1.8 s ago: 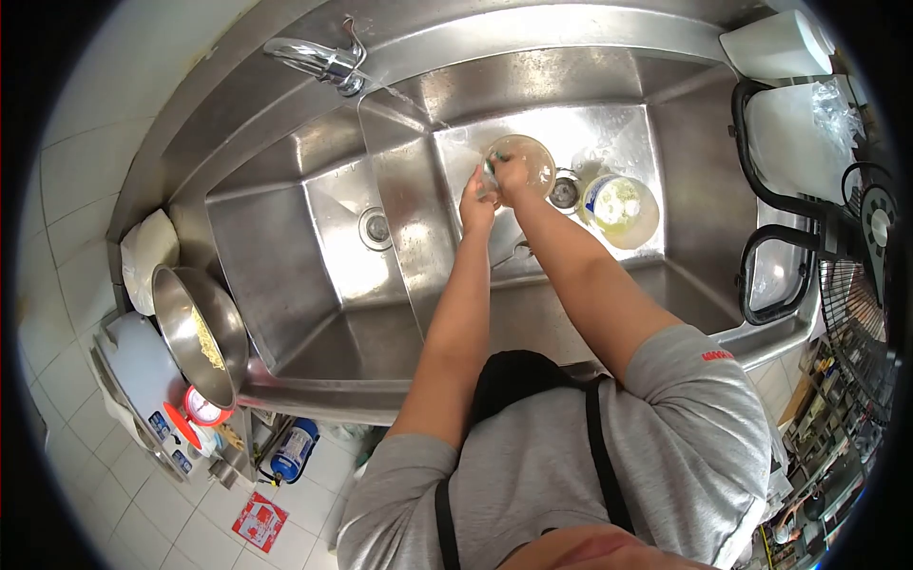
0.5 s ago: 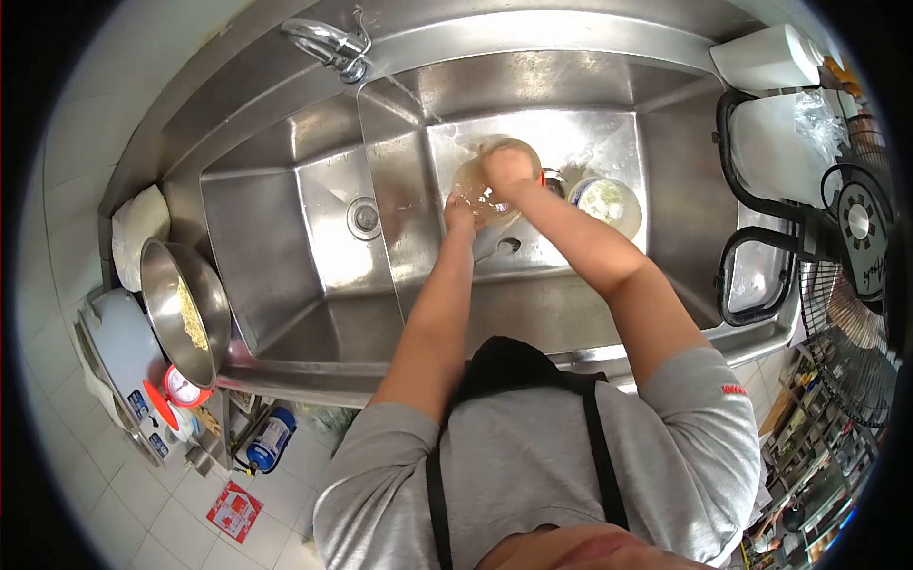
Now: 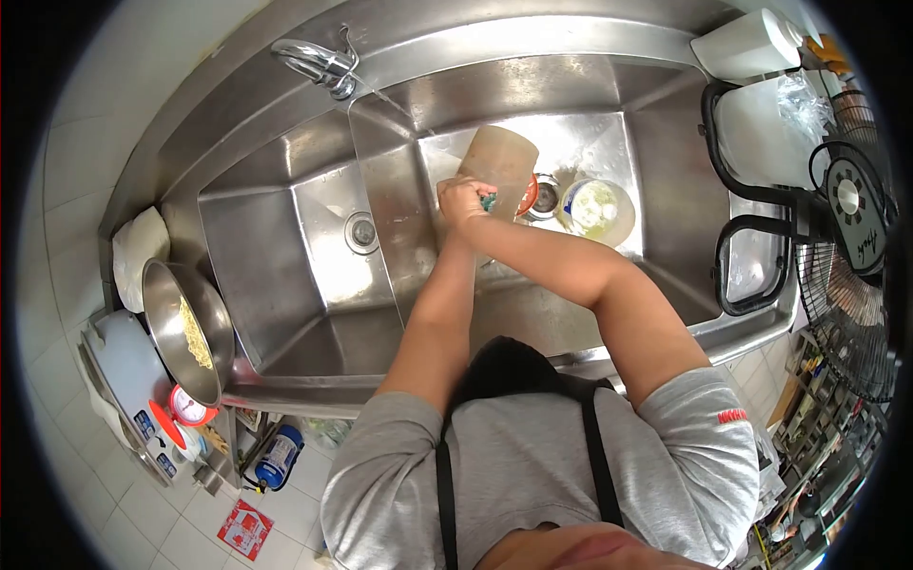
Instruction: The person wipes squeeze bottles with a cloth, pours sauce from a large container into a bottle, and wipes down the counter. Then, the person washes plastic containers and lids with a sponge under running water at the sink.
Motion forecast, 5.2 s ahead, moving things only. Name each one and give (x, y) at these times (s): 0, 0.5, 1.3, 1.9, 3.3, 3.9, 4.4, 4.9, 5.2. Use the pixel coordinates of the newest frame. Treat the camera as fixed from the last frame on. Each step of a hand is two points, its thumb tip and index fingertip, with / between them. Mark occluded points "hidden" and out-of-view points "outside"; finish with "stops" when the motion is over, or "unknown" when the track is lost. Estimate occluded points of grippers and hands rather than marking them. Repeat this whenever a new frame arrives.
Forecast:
translucent plastic container: (496, 168) (494, 166) (475, 171) (491, 182) (486, 190) (514, 169) (520, 184) (499, 203) (513, 180)
green sponge: (486, 201) (470, 202) (651, 200) (626, 224) (642, 219) hidden hidden hidden hidden
round dish soap tub: (596, 211) (596, 211) (596, 211) (589, 197) (616, 218) (614, 249) stops
left hand: (475, 196)/(478, 189) (490, 196)/(496, 186) (465, 199)/(463, 189) (464, 194)/(461, 190) (471, 176)/(465, 170) (483, 147)/(478, 147) (492, 150)/(513, 133) (490, 158)/(507, 149) (491, 146)/(507, 135)
right hand: (459, 193)/(466, 177) (468, 209)/(458, 183) (635, 183)/(631, 169) (626, 200)/(628, 201) (630, 201)/(637, 195) (471, 179)/(470, 163) (495, 189)/(492, 177) (513, 192)/(504, 189) (472, 186)/(469, 169)

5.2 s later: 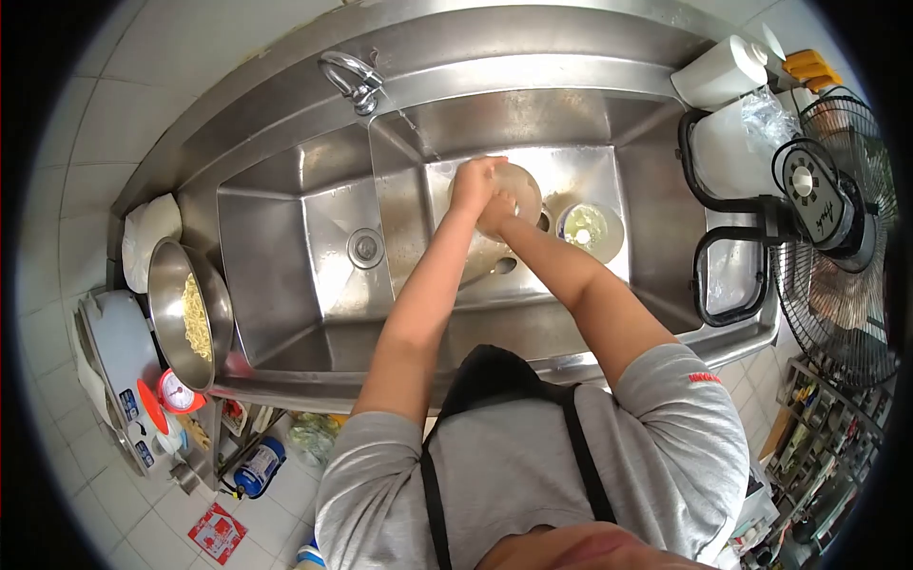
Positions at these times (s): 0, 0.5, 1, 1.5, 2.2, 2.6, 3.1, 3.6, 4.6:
translucent plastic container: (506, 197) (482, 204) (475, 193) (475, 178) (480, 173) (474, 181) (479, 161) (503, 164) (481, 179)
green sponge: hidden hidden (474, 188) (474, 177) (474, 174) (474, 173) hidden hidden (518, 179)
chrome faucet handle: (375, 61) (375, 61) (380, 63) (373, 82) stops
left hand: (489, 166)/(503, 157) (466, 159)/(479, 151) (444, 167)/(449, 154) (441, 155)/(443, 145) (453, 145)/(454, 132) (454, 144)/(460, 135) (453, 132)/(454, 122) (475, 136)/(479, 124) (448, 153)/(445, 143)
right hand: (470, 204)/(469, 190) (494, 207)/(493, 203) (416, 94)/(403, 78) (401, 115)/(408, 117) (432, 176)/(433, 164) (479, 199)/(465, 194) (437, 172)/(444, 173) (451, 155)/(450, 156) (503, 178)/(506, 163)

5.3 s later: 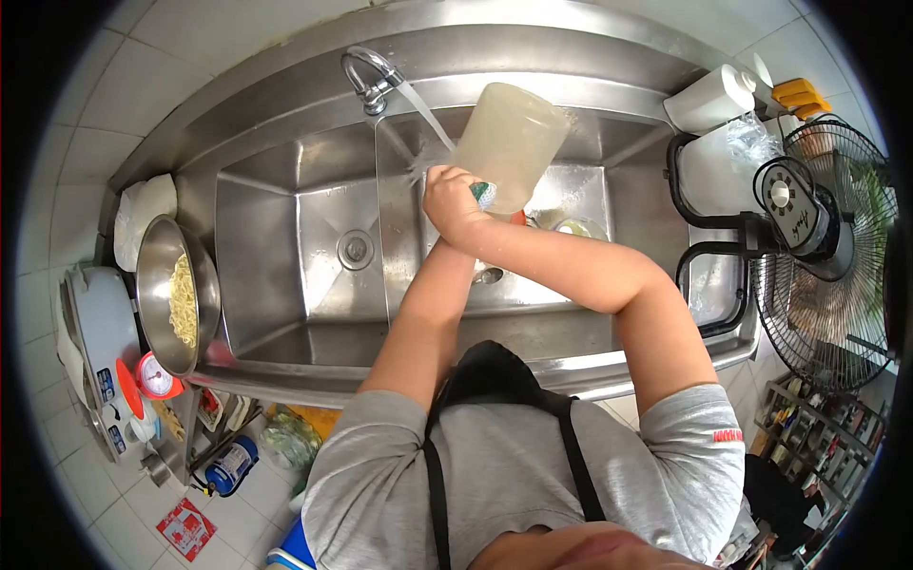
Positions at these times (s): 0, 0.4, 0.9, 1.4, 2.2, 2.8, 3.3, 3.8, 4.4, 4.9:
translucent plastic container: (506, 147) (490, 161) (468, 180) (468, 170) (484, 169) (498, 178) (491, 174) (465, 188) (483, 201) (453, 176)
green sponge: (482, 192) (451, 150) (437, 147) (456, 176) (450, 186) hidden hidden (450, 156) (464, 149) (494, 169)
right hand: (449, 190)/(456, 170) (440, 169)/(428, 141) (410, 127)/(418, 122) (458, 192)/(454, 171) (445, 149)/(437, 158) (454, 158)/(462, 156) (439, 179)/(451, 168) (434, 137)/(432, 136) (460, 175)/(455, 138) (485, 174)/(490, 156)

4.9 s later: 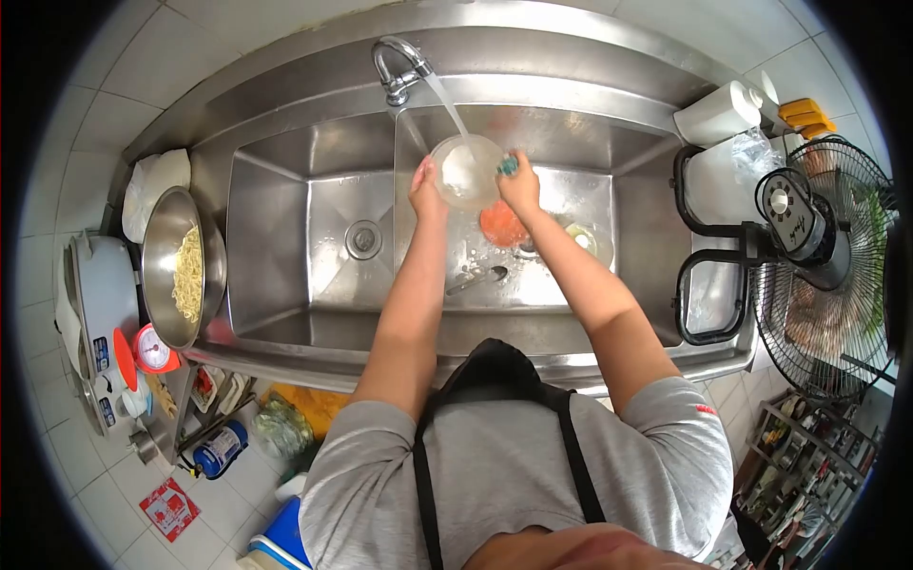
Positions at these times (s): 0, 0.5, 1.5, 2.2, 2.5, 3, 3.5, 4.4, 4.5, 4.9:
translucent plastic container: (468, 171) (493, 156) (473, 179) (492, 168) (478, 163) (480, 162) (498, 186) (451, 250) (449, 263) (538, 298)
green sponge: (508, 167) (454, 200) (455, 137) (463, 147) (466, 151) (470, 157) (597, 200) (584, 227) (583, 229) (580, 235)
left hand: (439, 160)/(436, 153) (487, 181)/(489, 179) (443, 167)/(447, 157) (461, 148)/(459, 138) (450, 151)/(456, 143) (459, 151)/(462, 145) (488, 158)/(489, 147) (486, 257)/(492, 246) (490, 264)/(492, 254) (533, 279)/(550, 266)
right hand: (499, 171)/(505, 154) (468, 203)/(460, 195) (438, 135)/(427, 113) (467, 182)/(474, 161) (450, 160)/(458, 156) (470, 150)/(469, 144) (584, 201)/(591, 193) (591, 242)/(595, 238) (588, 239)/(592, 237) (562, 243)/(577, 232)

